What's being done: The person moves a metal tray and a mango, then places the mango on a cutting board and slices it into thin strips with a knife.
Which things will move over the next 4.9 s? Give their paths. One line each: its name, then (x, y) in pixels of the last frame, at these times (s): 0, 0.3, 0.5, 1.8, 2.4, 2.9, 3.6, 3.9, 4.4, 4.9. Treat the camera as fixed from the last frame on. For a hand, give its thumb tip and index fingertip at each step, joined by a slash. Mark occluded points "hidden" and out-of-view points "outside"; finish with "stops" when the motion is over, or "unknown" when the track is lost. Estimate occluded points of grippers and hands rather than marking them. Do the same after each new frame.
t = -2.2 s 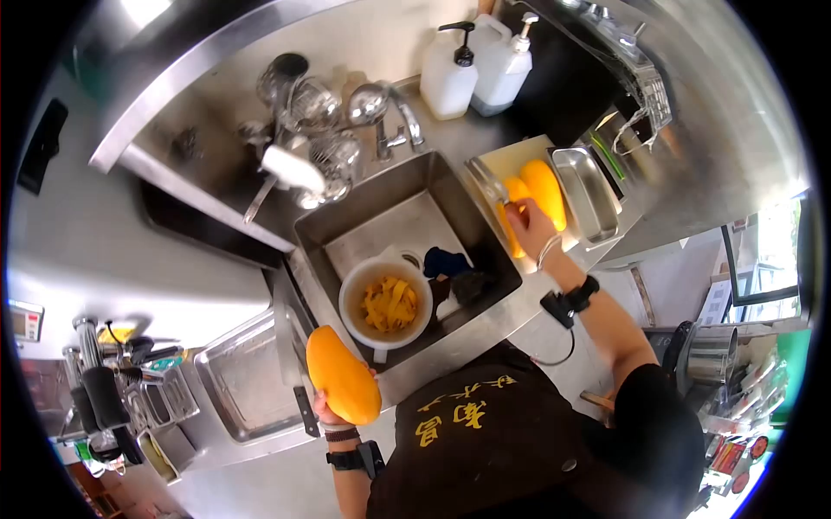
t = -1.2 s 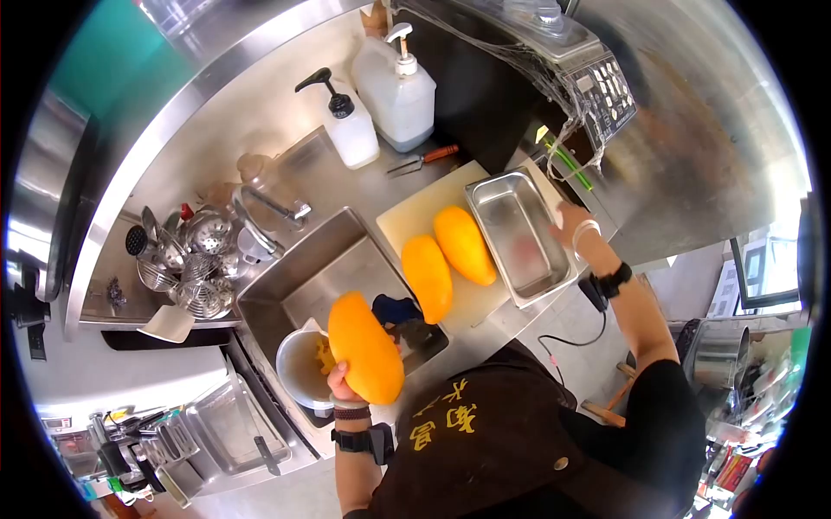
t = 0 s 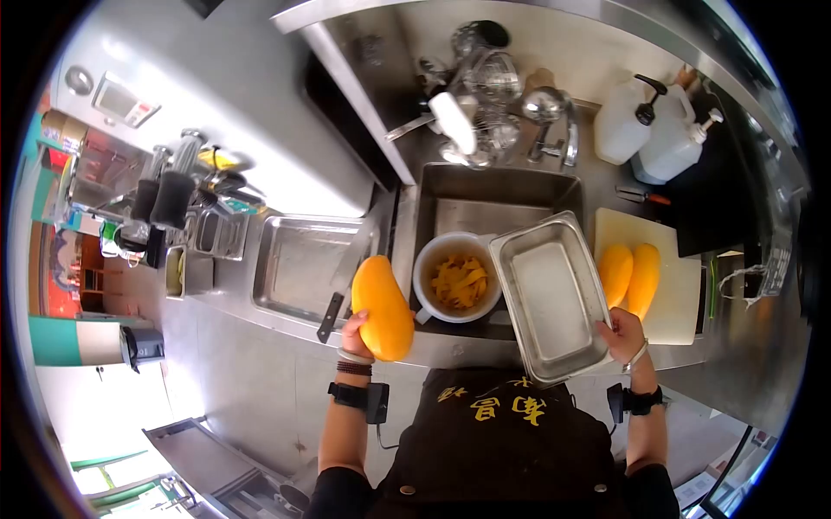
deep rectangular metal tray: (551, 298) (490, 282) (462, 278) (451, 271) stops
peeled mango: (382, 308) (325, 300) (299, 280) (332, 262) stops
peeled mango: (643, 278) (643, 278) (643, 278) (643, 269) (662, 279) (667, 271) (667, 272) (666, 279) (409, 288) (278, 290)
left hand: (364, 310)/(385, 291) (307, 300)/(330, 283) (286, 276)/(304, 266) (305, 260)/(297, 250) (425, 259)/(419, 236) (661, 297)/(664, 274) (671, 275)/(664, 250) (674, 267)/(662, 253) (400, 285)/(404, 259) (277, 276)/(276, 269)
right hand: (600, 321)/(600, 322) (534, 307)/(545, 312) (495, 303)/(508, 310) (629, 291)/(666, 262) (667, 287)/(657, 279) (675, 275)/(666, 268) (669, 261)/(669, 251) (677, 267)/(672, 255) (619, 310)/(621, 289) (573, 319)/(579, 302)

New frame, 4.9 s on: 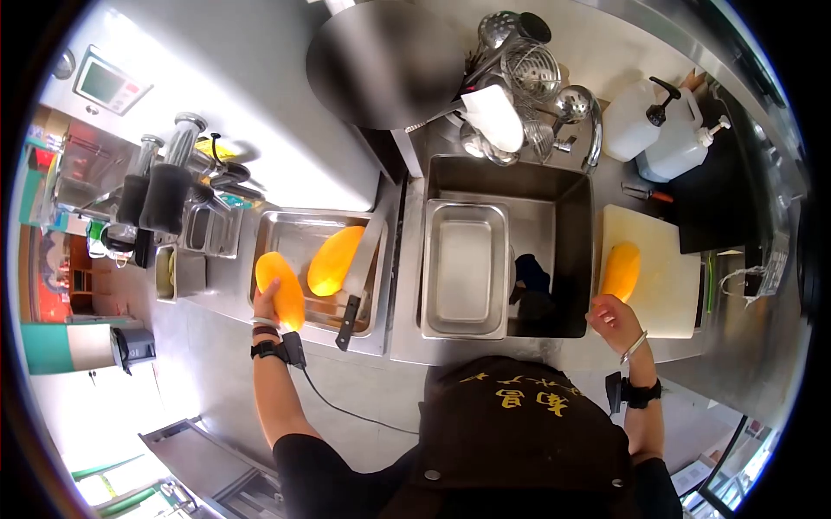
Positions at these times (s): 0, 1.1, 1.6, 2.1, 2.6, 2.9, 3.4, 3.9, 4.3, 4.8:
peeled mango: (279, 291) (300, 247) stops
peeled mango: (619, 274) (619, 274) (604, 282) (538, 302) (526, 301) (531, 296) (562, 295) (531, 301) stops
white cutting board: (649, 274) (643, 283) (623, 284) (576, 289) stops
black-handled knife: (362, 272) (362, 272) (362, 272) (362, 272) (362, 272) (362, 272) (362, 272) (362, 272) (361, 266) (444, 283)
left hand: (278, 276)/(276, 267) (611, 272)/(595, 262) (615, 264)/(604, 259) (560, 297)/(534, 282) (550, 307)/(514, 293) (552, 304)/(524, 287) (574, 311)/(558, 274) (527, 314)/(512, 284) (353, 318)/(338, 307) (440, 358)/(427, 358)
right hand: (590, 317)/(595, 300) (689, 302)/(701, 301) (674, 297)/(681, 293) (642, 294)/(652, 289) (636, 287)/(631, 288) (589, 227)/(578, 246) (598, 251)/(609, 273) (563, 228)/(561, 222) (604, 222)/(602, 212) (600, 291)/(600, 294)

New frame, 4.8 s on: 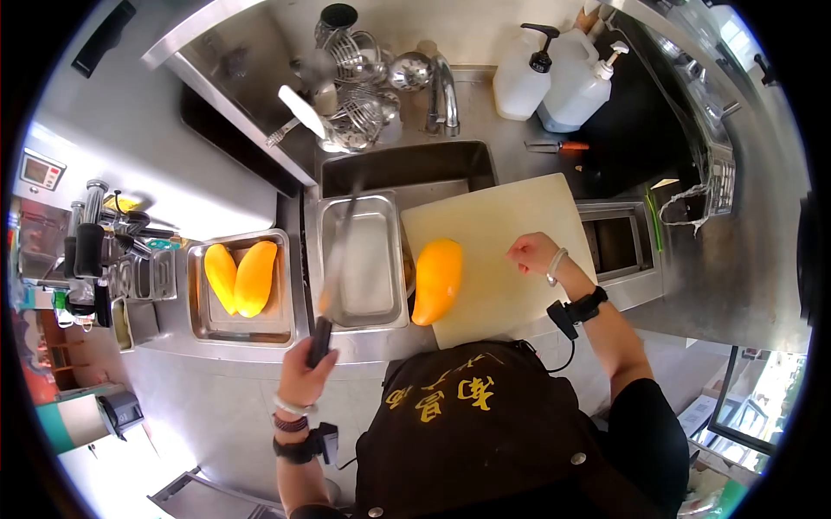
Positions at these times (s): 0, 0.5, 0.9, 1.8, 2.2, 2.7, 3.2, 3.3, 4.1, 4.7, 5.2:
peeled mango: (436, 280) (436, 280) (442, 271) (494, 262) (485, 271) stops
black-handled knife: (334, 279) (479, 227) (528, 228) (530, 252) (548, 263) (519, 278) (508, 269) (505, 266) (515, 268) (492, 266) (511, 259)
left hand: (336, 351)/(326, 354) (482, 302)/(468, 304) (483, 283)/(454, 254) (516, 291)/(527, 261) (525, 283)/(511, 256) stops
right hand: (508, 253)/(510, 257) (517, 207)/(504, 219) (535, 255)/(533, 257) (568, 284)/(566, 274) (588, 296)/(592, 291) (556, 312)/(561, 305) (552, 309)/(553, 301) (550, 305)/(549, 298) (560, 304)/(561, 298) (535, 300)/(534, 293) (555, 294)/(558, 290)

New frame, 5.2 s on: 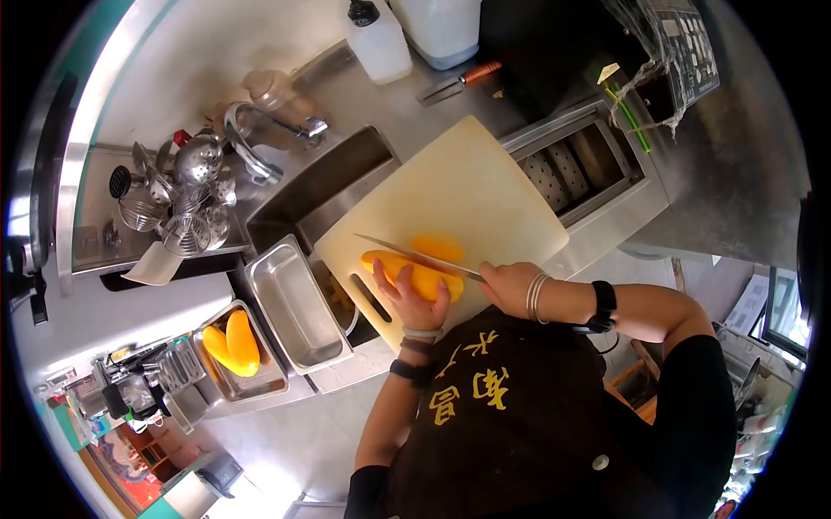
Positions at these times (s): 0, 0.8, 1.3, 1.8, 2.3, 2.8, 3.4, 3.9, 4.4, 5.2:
black-handled knife: (423, 258) (422, 265) (426, 262) (432, 274) (423, 270) (421, 269) (431, 270) (424, 270) (422, 264) (424, 280)
left hand: (439, 278)/(409, 262) (437, 277)/(409, 262) (435, 279)/(409, 265) (431, 280)/(405, 268) (430, 278)/(405, 264) (433, 278)/(406, 264) (436, 279)/(409, 264) (425, 273)/(397, 258) (422, 276)/(398, 259) (418, 286)/(371, 273)
right hand: (486, 285)/(493, 275) (484, 289)/(485, 282) (475, 277)/(476, 266) (495, 294)/(502, 286) (485, 291)/(489, 286) (475, 288)/(480, 283) (468, 287)/(472, 277) (477, 293)/(478, 286) (467, 285)/(470, 278) (478, 306)/(483, 299)

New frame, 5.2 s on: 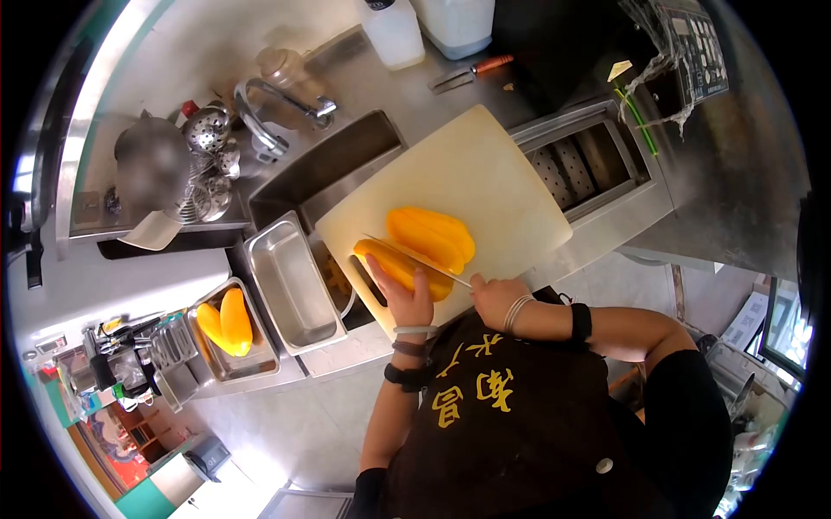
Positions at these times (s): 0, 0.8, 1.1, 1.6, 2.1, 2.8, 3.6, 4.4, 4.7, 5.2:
peeled mango: (403, 269) (396, 271) (389, 281) (389, 285) (388, 290) (417, 255) (415, 264) stops
black-handled knife: (423, 263) (405, 251) (414, 251) (419, 253) (421, 252) (430, 235) (430, 253) (427, 246) (433, 258) (423, 251)
left hand: (417, 269)/(370, 253) (403, 275)/(363, 256) (390, 295)/(362, 279) (389, 269)/(361, 277) (383, 280)/(365, 282) (411, 258)/(386, 240) (409, 267)/(381, 245) stops
right hand: (477, 294)/(482, 287) (451, 275)/(456, 270) (458, 275)/(465, 271) (465, 276)/(471, 272) (466, 275)/(471, 270) (478, 265)/(484, 261) (489, 284)/(489, 278) (485, 274)/(493, 267) (492, 287)/(500, 281) (473, 280)/(481, 276)

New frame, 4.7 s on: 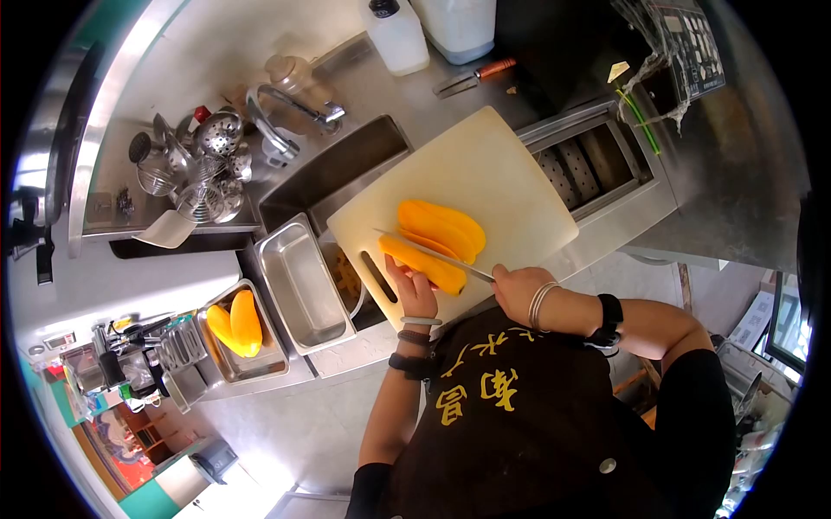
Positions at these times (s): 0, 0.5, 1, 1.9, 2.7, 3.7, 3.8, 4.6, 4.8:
right hand: (498, 285)/(506, 279) (480, 280)/(487, 275) (472, 275)/(475, 270) (497, 280)/(504, 272) (496, 289)/(494, 281) (491, 272)/(497, 266) (497, 284)/(504, 276) (492, 290)/(498, 283) (488, 287)/(490, 281)

